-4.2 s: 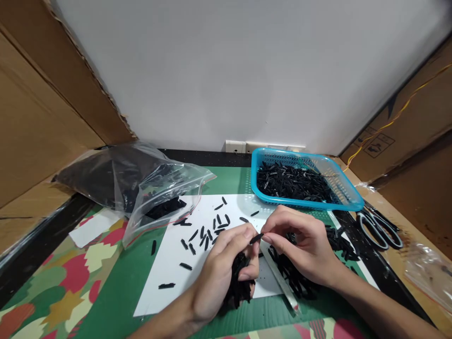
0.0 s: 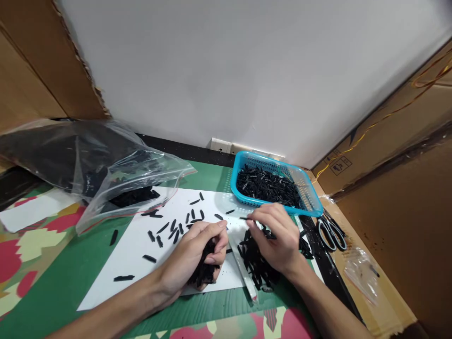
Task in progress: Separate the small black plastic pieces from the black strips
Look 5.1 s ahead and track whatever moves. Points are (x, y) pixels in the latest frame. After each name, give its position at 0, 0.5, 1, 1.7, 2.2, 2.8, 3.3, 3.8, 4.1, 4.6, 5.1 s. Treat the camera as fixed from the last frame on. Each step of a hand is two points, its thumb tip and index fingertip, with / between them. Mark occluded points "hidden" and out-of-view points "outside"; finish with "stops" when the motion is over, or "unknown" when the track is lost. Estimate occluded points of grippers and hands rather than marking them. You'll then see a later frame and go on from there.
bunch of short black strips: (206, 266) (207, 277) (211, 283) (210, 275) (210, 277) (210, 277) (211, 276) (211, 279) (211, 277) (210, 276) (209, 282)
short black strip: (245, 218) (226, 236) (231, 239) (236, 233) (235, 236) stops
left hand: (231, 218)/(218, 250) (230, 218)/(228, 251) (233, 225)/(236, 250) (235, 227)/(228, 252) (235, 229)/(227, 260) (234, 229)/(225, 261) (235, 230)/(227, 261) (236, 231)/(225, 261) (235, 229)/(225, 259) stops
right hand: (253, 220)/(249, 221) (236, 243)/(228, 243) (238, 241)/(233, 245) (241, 237)/(238, 235) (241, 237)/(239, 237) (242, 239)/(239, 242) (243, 238)/(239, 239) (243, 238)/(240, 240) (244, 241)/(240, 237) (245, 239)/(240, 239) (245, 243)/(242, 246)

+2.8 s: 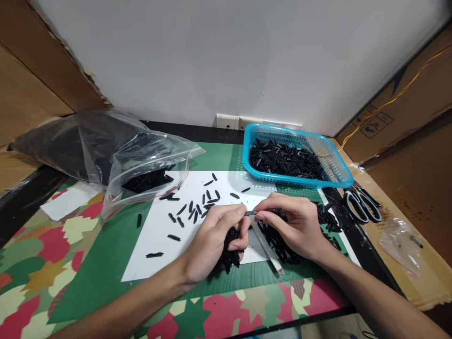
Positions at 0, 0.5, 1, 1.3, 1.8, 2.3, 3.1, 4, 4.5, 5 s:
left hand: (248, 205)/(243, 237) (249, 206)/(244, 236) (250, 207)/(242, 237) (249, 205)/(242, 235) (247, 204)/(237, 233) (249, 204)/(240, 233) (250, 202)/(240, 231) (249, 204)/(246, 227) stops

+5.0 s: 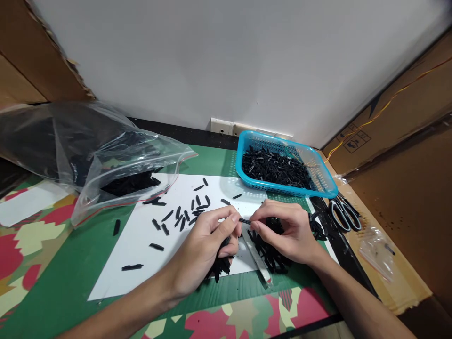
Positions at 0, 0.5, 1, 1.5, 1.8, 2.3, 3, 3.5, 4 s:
bunch of short black strips: (221, 265) (222, 267) (224, 270) (222, 267) (221, 268) (217, 256) (217, 252) (213, 257) (210, 259)
short black strip: hidden hidden hidden hidden hidden hidden (228, 250) (245, 236) (244, 221)
left hand: (243, 211)/(238, 235) (242, 214)/(238, 236) (244, 222)/(239, 241) (242, 211)/(239, 233) (242, 212)/(238, 236) (238, 203)/(230, 226) (235, 199)/(231, 221) (240, 205)/(231, 228) (244, 212)/(231, 231)
right hand: (255, 224)/(250, 228) (252, 229)/(249, 236) (251, 232)/(244, 238) (254, 228)/(249, 227) (265, 218)/(261, 226) (291, 203)/(296, 220) (232, 260)/(229, 258) (251, 240)/(249, 241) (250, 227)/(247, 222)

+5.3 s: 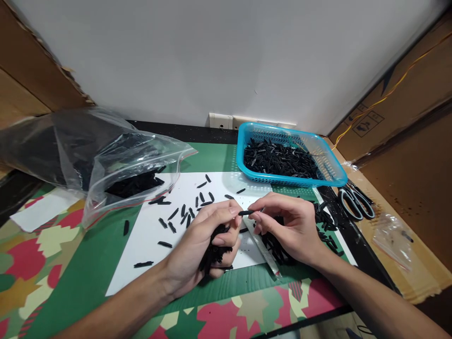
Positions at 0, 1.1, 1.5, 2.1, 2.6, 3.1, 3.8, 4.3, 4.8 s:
short black strip: hidden hidden hidden hidden (245, 228) (245, 214) (244, 211) (243, 212) (240, 213)
right hand: (252, 217)/(249, 214) (256, 215)/(252, 218) (262, 211)/(256, 213) (240, 252)/(225, 255) (250, 233)/(246, 233) (253, 217)/(253, 220) (252, 215)/(247, 215) stops

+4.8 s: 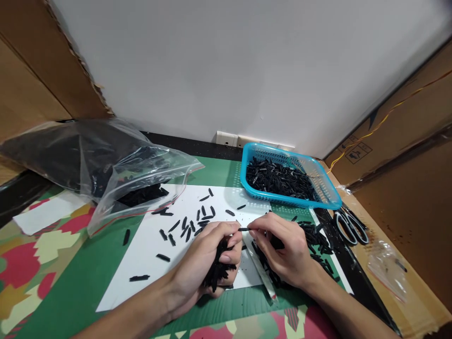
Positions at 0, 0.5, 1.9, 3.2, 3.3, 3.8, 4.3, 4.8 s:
short black strip: hidden hidden hidden (234, 260) (244, 244) (249, 229) (246, 229) (244, 227)
left hand: (241, 222)/(231, 244) (241, 222)/(230, 245) (247, 224)/(235, 248) (235, 214)/(226, 239) (238, 215)/(227, 239) (242, 220)/(227, 247) stops
right hand: (256, 232)/(249, 233) (257, 232)/(249, 234) (254, 236)/(252, 247) (247, 255)/(239, 259) (257, 245)/(249, 250) (258, 237)/(253, 235) (253, 233)/(252, 235) (254, 234)/(249, 230)

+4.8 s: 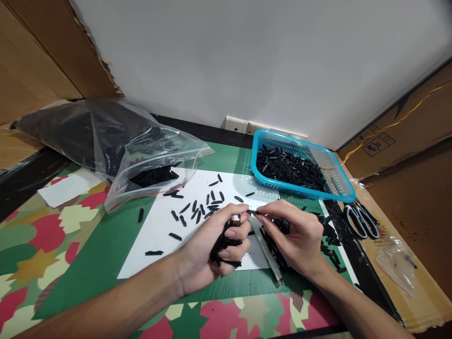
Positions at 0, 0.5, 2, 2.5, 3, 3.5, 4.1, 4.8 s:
short black strip: hidden hidden hidden (233, 245) (252, 211) (251, 209) (250, 209) hidden
left hand: (249, 206)/(236, 224) (249, 206)/(236, 224) (242, 204)/(231, 221) (241, 201)/(232, 217) (250, 203)/(240, 225) (249, 200)/(237, 225) (250, 203)/(235, 226) (243, 203)/(240, 218)
right hand: (262, 219)/(257, 215) (262, 219)/(257, 215) (237, 245)/(231, 237) (246, 243)/(237, 252) (258, 209)/(260, 212) (259, 208)/(257, 214) (257, 214)/(254, 205) (249, 229)/(243, 226)

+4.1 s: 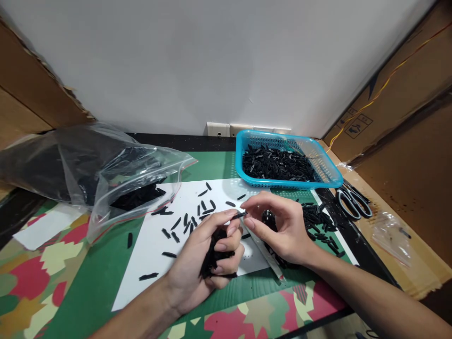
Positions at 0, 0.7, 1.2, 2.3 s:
left hand: (238, 210)/(226, 236) (233, 210)/(233, 226) (229, 206)/(229, 223) (236, 202)/(231, 232)
right hand: (245, 220)/(241, 212) (238, 238)/(232, 235) (215, 249)/(213, 249) (253, 205)/(251, 210)

